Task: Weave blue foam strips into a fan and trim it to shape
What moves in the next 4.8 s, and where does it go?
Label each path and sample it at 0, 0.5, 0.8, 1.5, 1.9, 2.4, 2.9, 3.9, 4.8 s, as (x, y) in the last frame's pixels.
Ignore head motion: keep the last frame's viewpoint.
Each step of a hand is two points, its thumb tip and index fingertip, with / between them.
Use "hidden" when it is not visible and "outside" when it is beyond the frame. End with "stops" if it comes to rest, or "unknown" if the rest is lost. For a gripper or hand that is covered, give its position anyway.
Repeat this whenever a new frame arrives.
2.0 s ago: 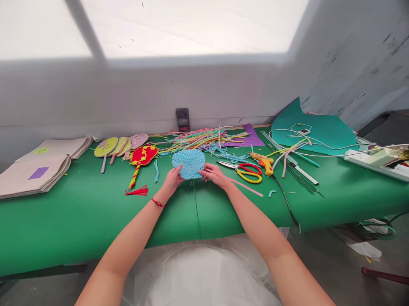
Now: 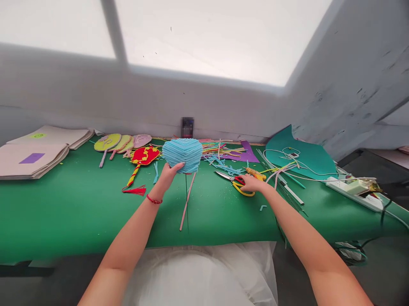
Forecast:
blue woven fan on wire stem: (183, 155) (190, 159) (185, 157) (190, 159) (194, 164) stops
red and yellow scissors: (236, 182) (238, 181) (236, 180) (234, 194) (230, 192) (228, 192) (228, 193) (231, 191) (238, 185)
left hand: (184, 162)/(184, 154) (190, 166)/(190, 159) (186, 163)/(187, 158) (189, 166)/(190, 160) (194, 171)/(194, 165) (195, 172)/(197, 170) (195, 173)/(197, 166) (193, 170)/(195, 166) (196, 170)/(194, 175)
right hand: (242, 189)/(239, 180) (242, 188)/(240, 178) (235, 186)/(234, 177) (230, 202)/(229, 190) (226, 204)/(226, 191) (224, 204)/(224, 191) (223, 204)/(224, 192) (226, 200)/(227, 189) (205, 167)/(206, 176)

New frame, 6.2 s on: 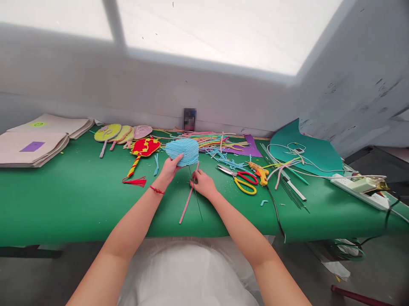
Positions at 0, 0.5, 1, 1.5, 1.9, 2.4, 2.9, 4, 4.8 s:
blue woven fan on wire stem: (183, 152) (182, 154) (180, 151) (180, 149) (176, 144) (182, 148) (186, 151) (185, 150) (189, 152)
pink pipe cleaner: (190, 194) (207, 194) (209, 183) (214, 177) (218, 162) (222, 161) (225, 162) (227, 163) (229, 167)
left hand: (184, 155)/(183, 151) (181, 155)/(182, 152) (178, 153)/(180, 150) (184, 155)/(183, 149) (180, 153)/(180, 147) (191, 159)/(188, 146) (192, 162)/(191, 150) (193, 165)/(193, 156) (196, 166)/(197, 160)
right hand: (191, 182)/(192, 179) (205, 187)/(198, 184) (205, 173)/(203, 170) (210, 167)/(207, 163) (222, 158)/(216, 162) (218, 160)/(215, 163) (216, 160)/(215, 164) (211, 164)/(214, 165) (205, 168)/(207, 170)

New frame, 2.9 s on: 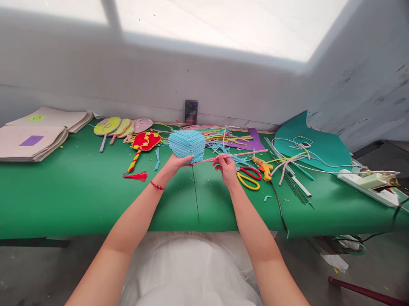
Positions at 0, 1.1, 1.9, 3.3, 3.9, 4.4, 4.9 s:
blue woven fan on wire stem: (187, 145) (186, 144) (191, 146) (190, 147) (193, 151) (190, 155) (190, 165)
pink pipe cleaner: (229, 156) (231, 158) (232, 162) (224, 159) (229, 159) (228, 160) (237, 165)
left hand: (194, 157)/(192, 144) (195, 160)/(195, 150) (197, 161)/(199, 154) (200, 163)/(201, 155) (196, 157)/(199, 153) (191, 156)/(189, 152) (186, 158)/(183, 161)
right hand: (219, 155)/(217, 158) (213, 159)/(216, 159) (207, 162)/(209, 164) (205, 163)/(206, 161) (204, 163)/(207, 165) (202, 164)/(203, 166) (214, 158)/(210, 160)

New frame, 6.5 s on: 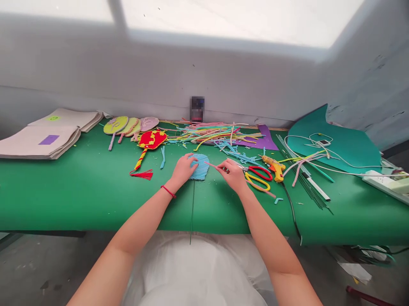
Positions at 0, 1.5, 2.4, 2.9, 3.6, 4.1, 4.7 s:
pink pipe cleaner: (242, 180) (233, 185) (238, 185) (240, 187) (244, 186) (242, 189) (240, 191)
orange hot glue gun: (275, 167) (275, 167) (275, 167) (275, 167) (275, 167) (275, 166) (274, 150)
left hand: (197, 165)/(199, 162) (201, 177)/(202, 178) (201, 175)/(201, 176) (202, 181)/(202, 180) (202, 180)/(202, 179) (202, 182)/(201, 182) (192, 161)/(190, 164)
right hand: (215, 168)/(216, 171) (208, 181)/(211, 182) (208, 181)/(211, 182) (207, 180)/(211, 182) (247, 155)/(243, 161) (274, 169)/(280, 171) (275, 156)/(274, 157)

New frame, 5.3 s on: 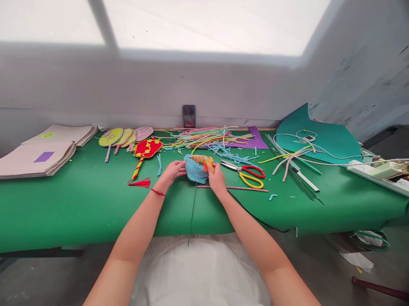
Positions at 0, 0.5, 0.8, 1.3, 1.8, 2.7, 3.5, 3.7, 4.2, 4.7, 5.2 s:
blue woven fan on wire stem: (196, 170) (195, 169) (195, 169) (182, 160) stops
left hand: (188, 161)/(186, 164) (196, 165)/(199, 171) (196, 169)/(196, 170) (181, 159)/(181, 158) (177, 158)/(178, 157) stops
right hand: (209, 165)/(208, 166) (209, 164)/(211, 166) (212, 163)/(213, 165) (205, 169)/(215, 164) (209, 171)/(214, 164) (210, 170)/(213, 167) (212, 170)/(215, 166) (213, 169)/(216, 166) (214, 169)/(217, 166) stops

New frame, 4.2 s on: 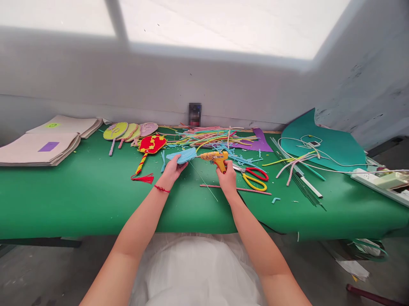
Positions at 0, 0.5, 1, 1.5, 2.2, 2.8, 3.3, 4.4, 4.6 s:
blue woven fan on wire stem: (183, 156) (183, 156) (184, 156) (184, 156) (184, 155) (184, 155) (193, 161) (191, 163) (192, 169)
pink pipe cleaner: (236, 188) (236, 188) (236, 188) (236, 188) (236, 188) (236, 188) (236, 188) (237, 180) (229, 174)
orange hot glue gun: (217, 158) (218, 158) (219, 158) (215, 159) (215, 159) (226, 158) (256, 165) stops
left hand: (180, 155)/(180, 153) (181, 155)/(180, 153) (181, 156)/(180, 154) (181, 156)/(181, 155) (181, 156)/(181, 155) (181, 156)/(182, 156) (192, 160)/(192, 160) (188, 162)/(187, 161) (188, 171)/(187, 168)
right hand: (218, 169)/(222, 165) (219, 168)/(222, 165) (220, 168)/(224, 165) (213, 169)/(220, 165) (217, 169)/(220, 166) (222, 166)/(231, 163) (253, 167)/(262, 168) (226, 176)/(224, 176) (215, 172)/(214, 172)

